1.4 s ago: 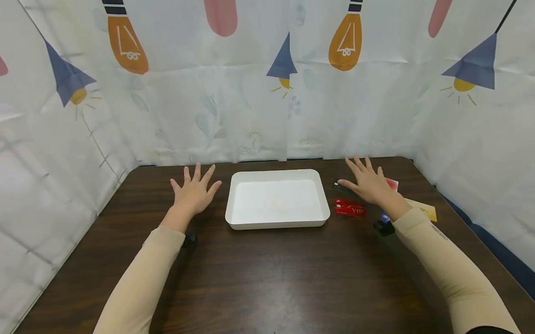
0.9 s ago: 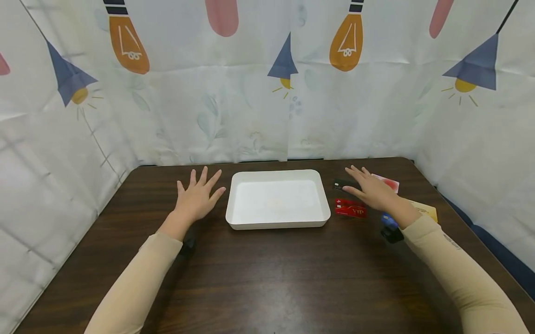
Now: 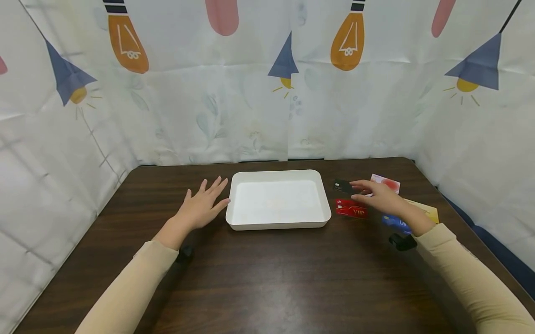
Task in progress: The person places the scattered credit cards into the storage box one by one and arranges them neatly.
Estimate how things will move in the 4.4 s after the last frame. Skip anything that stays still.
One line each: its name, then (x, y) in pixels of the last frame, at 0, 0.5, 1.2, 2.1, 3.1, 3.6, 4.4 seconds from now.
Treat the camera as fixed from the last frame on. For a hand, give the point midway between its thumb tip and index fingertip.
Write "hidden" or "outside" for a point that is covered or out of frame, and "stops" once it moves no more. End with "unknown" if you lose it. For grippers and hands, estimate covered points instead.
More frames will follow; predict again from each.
left hand: (218, 190) (224, 201) (225, 209) unknown
right hand: (345, 191) (349, 197) (353, 208) (358, 211) (358, 211) (360, 204) (361, 194)

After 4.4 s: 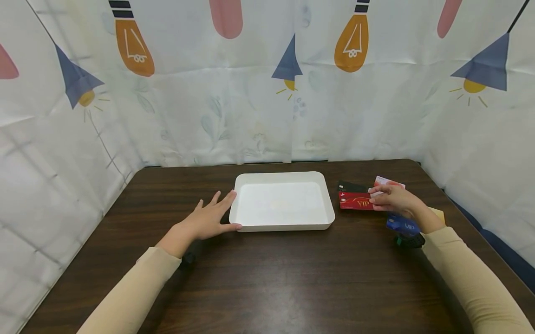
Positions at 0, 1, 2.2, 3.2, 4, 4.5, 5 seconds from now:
red VIP card: (356, 201) (337, 181) (291, 184) (265, 191) (258, 191) stops
right hand: (365, 196) (344, 177) (297, 179) (271, 187) (262, 187) (257, 187) (258, 187)

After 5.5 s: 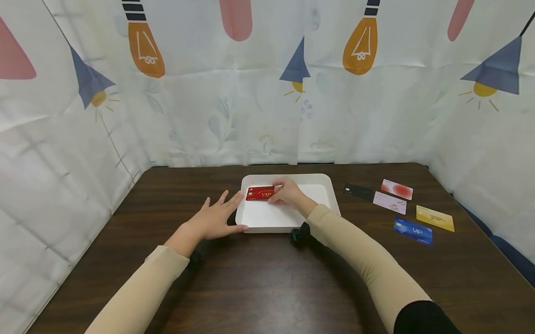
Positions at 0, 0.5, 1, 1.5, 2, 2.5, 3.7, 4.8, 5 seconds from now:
right hand: (261, 193) (263, 191) (265, 193) (264, 194) (264, 193) (265, 190) (294, 186) (349, 179) (354, 180)

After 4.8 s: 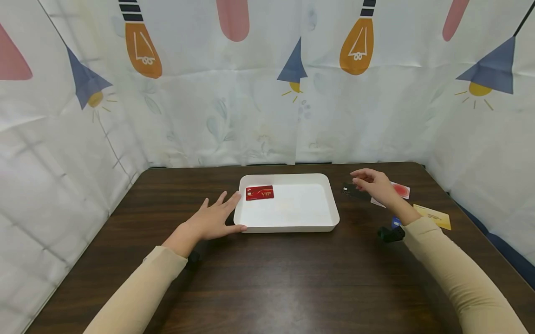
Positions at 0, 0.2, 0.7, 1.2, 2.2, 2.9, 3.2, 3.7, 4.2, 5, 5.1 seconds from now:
right hand: (347, 179) (352, 179) (363, 190) (364, 194) (363, 196) (366, 192) (366, 193) (363, 194) (362, 197) stops

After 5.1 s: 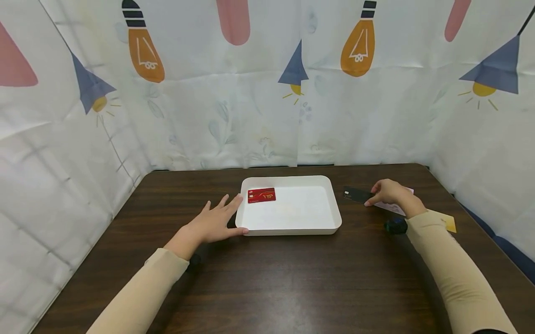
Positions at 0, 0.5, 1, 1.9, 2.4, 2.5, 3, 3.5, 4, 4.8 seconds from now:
black credit card: (359, 195) (358, 195) (358, 194) (359, 186) (352, 183) (348, 183) (332, 186) (312, 193) (290, 202) (268, 212)
right hand: (365, 201) (367, 197) (368, 192) (370, 183) (362, 181) (360, 181) (342, 184) (320, 189) (296, 199) (273, 208)

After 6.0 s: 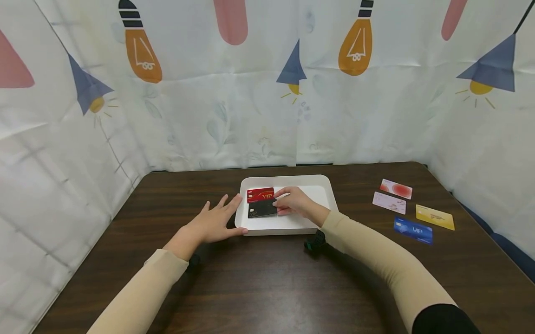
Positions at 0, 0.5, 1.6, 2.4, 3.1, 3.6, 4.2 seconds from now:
right hand: (265, 202) (263, 208) (262, 210) (261, 201) (257, 207) stops

